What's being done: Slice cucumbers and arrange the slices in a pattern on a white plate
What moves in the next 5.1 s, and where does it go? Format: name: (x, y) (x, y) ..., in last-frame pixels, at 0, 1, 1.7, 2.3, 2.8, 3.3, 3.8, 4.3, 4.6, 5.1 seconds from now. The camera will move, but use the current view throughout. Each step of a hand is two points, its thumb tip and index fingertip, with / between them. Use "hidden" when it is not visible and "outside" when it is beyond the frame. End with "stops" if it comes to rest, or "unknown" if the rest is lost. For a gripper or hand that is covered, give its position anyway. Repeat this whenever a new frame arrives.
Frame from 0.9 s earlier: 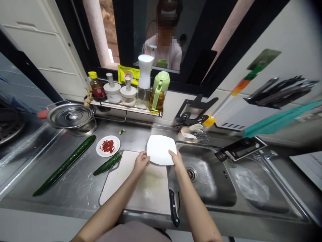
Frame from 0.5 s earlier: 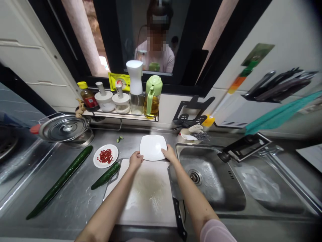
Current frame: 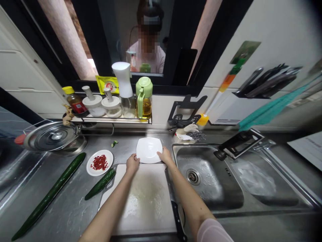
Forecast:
black-handled kitchen knife: (173, 199) (173, 199) (175, 200) (173, 196) (172, 192) (163, 193) (155, 189) (150, 187) (141, 195) (138, 196)
short cucumber piece: (101, 184) (101, 184) (106, 181) (107, 181) (129, 191) (128, 193) (130, 193) (129, 196) stops
left hand: (138, 159)/(138, 156) (133, 176)/(131, 170) (106, 187)/(103, 175) (106, 188)/(106, 176) (128, 195)/(128, 185) (125, 195)/(127, 186) (130, 195)/(134, 184) (129, 198)/(133, 188) stops
right hand: (158, 152)/(162, 148) (181, 177)/(179, 173) (177, 208)/(180, 202) (173, 210)/(173, 201) (176, 210)/(175, 200) (164, 202)/(164, 196) (162, 201)/(160, 195) (156, 198)/(155, 196) (147, 207)/(145, 205) (147, 212)/(144, 208)

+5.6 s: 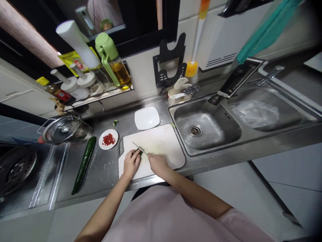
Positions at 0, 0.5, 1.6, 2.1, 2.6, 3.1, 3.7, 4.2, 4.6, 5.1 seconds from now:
black-handled kitchen knife: (144, 151) (143, 150) (146, 151) (146, 149) (158, 147) (158, 149) (163, 150) (162, 148) (151, 150) (146, 151)
thin cucumber slice: hidden hidden hidden hidden (147, 143) (146, 146) (131, 139) stops
left hand: (138, 156)/(140, 150) (138, 155)/(140, 149) (137, 155)/(139, 149) (137, 155)/(139, 149) (128, 147)/(127, 140) (143, 147)/(144, 145) (127, 140)/(128, 140) (124, 138)/(124, 136) (138, 152)/(140, 149) (138, 154)/(141, 149)
right hand: (152, 158)/(150, 158) (152, 157)/(148, 156) (154, 159)/(150, 159) (152, 156)/(150, 155) (163, 150)/(160, 143) (163, 150)/(159, 143) (169, 152)/(167, 145) (167, 151)/(166, 148) (157, 155)/(156, 153) (152, 158)/(151, 157)

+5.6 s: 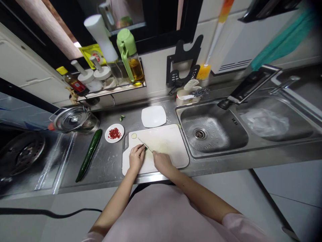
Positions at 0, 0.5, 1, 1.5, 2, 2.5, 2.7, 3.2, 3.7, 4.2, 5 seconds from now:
black-handled kitchen knife: (149, 149) (149, 149) (148, 147) (150, 147) (150, 147) (150, 147) (154, 148) (165, 146) (166, 148) (167, 146) (158, 145)
short cucumber piece: (142, 149) (143, 148) (142, 147) (143, 146) (143, 145) (142, 145) (142, 149) (138, 162) (138, 162) (138, 162) (140, 154)
thin cucumber slice: hidden hidden hidden hidden hidden hidden hidden (153, 143) (150, 140) (137, 136) (137, 136)
left hand: (143, 150)/(145, 147) (143, 149)/(145, 147) (142, 149)/(145, 146) (142, 148)/(144, 146) (142, 148)/(144, 145) (142, 148)/(145, 145) (144, 149)/(145, 145) (148, 140)/(149, 137) (146, 139)/(147, 139) (135, 135)/(135, 135) (143, 149)/(144, 146)
right hand: (158, 157)/(155, 156) (157, 157)/(154, 155) (155, 155)/(152, 154) (155, 155)/(153, 154) (157, 155)/(154, 155) (156, 155)/(154, 155) (160, 152)/(158, 152) (171, 147)/(167, 140) (173, 150)/(169, 143) (173, 150)/(171, 143) (162, 150)/(163, 151)

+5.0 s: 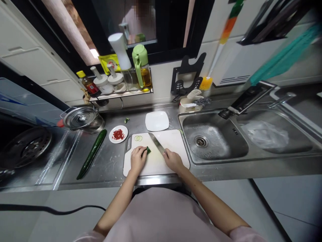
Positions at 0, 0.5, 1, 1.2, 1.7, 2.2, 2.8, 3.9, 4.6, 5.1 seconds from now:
black-handled kitchen knife: (160, 148) (154, 152) (153, 153) (151, 152) (150, 151) (152, 152) (153, 153) (167, 147) (170, 151) (173, 153)
short cucumber piece: (145, 152) (148, 150) (149, 149) (151, 148) (153, 146) (152, 146) (151, 146) (148, 157) stops
thin cucumber slice: hidden hidden hidden hidden hidden hidden hidden (156, 138) (151, 140) (143, 138)
left hand: (146, 151)/(147, 148) (146, 153)/(149, 149) (146, 153)/(148, 149) (145, 152)/(148, 150) (145, 152)/(148, 150) (146, 152)/(148, 150) (146, 152)/(148, 149) (152, 141)/(152, 135) (150, 139)/(150, 139) (141, 138)/(142, 135)
right hand: (164, 153)/(165, 155) (159, 158)/(158, 158) (158, 161)/(156, 159) stops

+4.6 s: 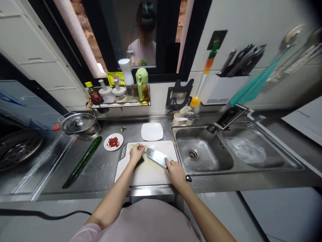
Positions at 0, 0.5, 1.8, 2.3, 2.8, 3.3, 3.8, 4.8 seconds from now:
black-handled kitchen knife: (163, 160) (165, 162) (162, 160) (155, 159) (147, 161) stops
short cucumber piece: (141, 160) (141, 160) (141, 160) (132, 157) (140, 155) (141, 154) (140, 153) (139, 153)
thin cucumber slice: (145, 148) (138, 147) stops
left hand: (144, 147)/(144, 148) (136, 146)/(137, 143) (134, 147)/(135, 146) (137, 159)/(138, 157) (138, 161)/(142, 157) stops
right hand: (167, 169)/(165, 159) (168, 168)/(167, 159) (166, 167)/(165, 160) (158, 163)/(159, 164) (151, 166)/(151, 168) (151, 168)/(151, 170) stops

